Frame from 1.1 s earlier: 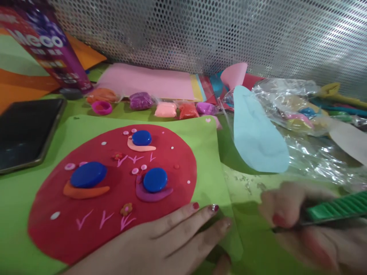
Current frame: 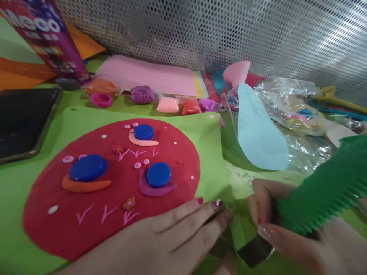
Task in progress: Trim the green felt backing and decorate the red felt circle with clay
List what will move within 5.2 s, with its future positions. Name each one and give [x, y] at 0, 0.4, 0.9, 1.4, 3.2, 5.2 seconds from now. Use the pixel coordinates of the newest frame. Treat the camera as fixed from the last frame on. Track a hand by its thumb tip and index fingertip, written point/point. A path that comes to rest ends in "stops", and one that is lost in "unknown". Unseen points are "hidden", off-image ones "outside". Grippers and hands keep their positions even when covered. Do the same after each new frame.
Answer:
left hand: [201, 249]/[228, 228] [201, 247]/[227, 228] [201, 245]/[226, 228] [200, 246]/[223, 226] [200, 259]/[224, 226] [205, 248]/[227, 220]

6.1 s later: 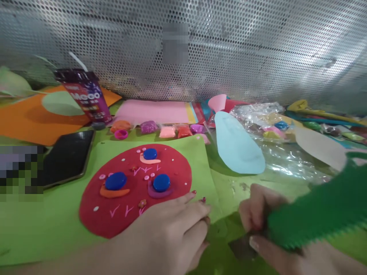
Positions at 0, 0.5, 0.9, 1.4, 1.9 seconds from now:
green utility knife: [313, 215] [315, 243] [315, 247] [316, 252] [309, 257]
left hand: [210, 234]/[209, 226] [211, 234]/[207, 227] [210, 224]/[209, 228] [210, 228]/[215, 229] [210, 231]/[216, 232]

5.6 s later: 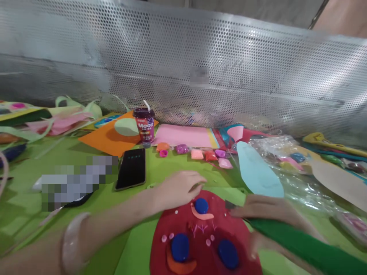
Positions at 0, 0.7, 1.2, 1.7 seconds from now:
green utility knife: hidden hidden [258, 178] [211, 178]
green backing sheet with decorated red circle: [202, 244] [197, 238] [200, 236] [201, 233]
left hand: [201, 185]/[207, 183] [202, 190]/[211, 189] [197, 177]/[206, 176] [190, 170]/[195, 168]

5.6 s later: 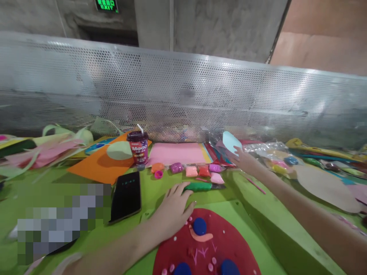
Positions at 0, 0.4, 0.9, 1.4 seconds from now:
green utility knife: [199, 186] [199, 186] [231, 166] [235, 176]
clear plastic wrapper: [229, 151] [241, 158] stops
left hand: [193, 202]/[195, 194] [190, 198]/[194, 194] [186, 194]/[190, 186] [185, 199]/[191, 188]
right hand: [230, 160]/[230, 155] [209, 190]/[202, 181] [235, 173]/[237, 172] [237, 184]/[236, 184]

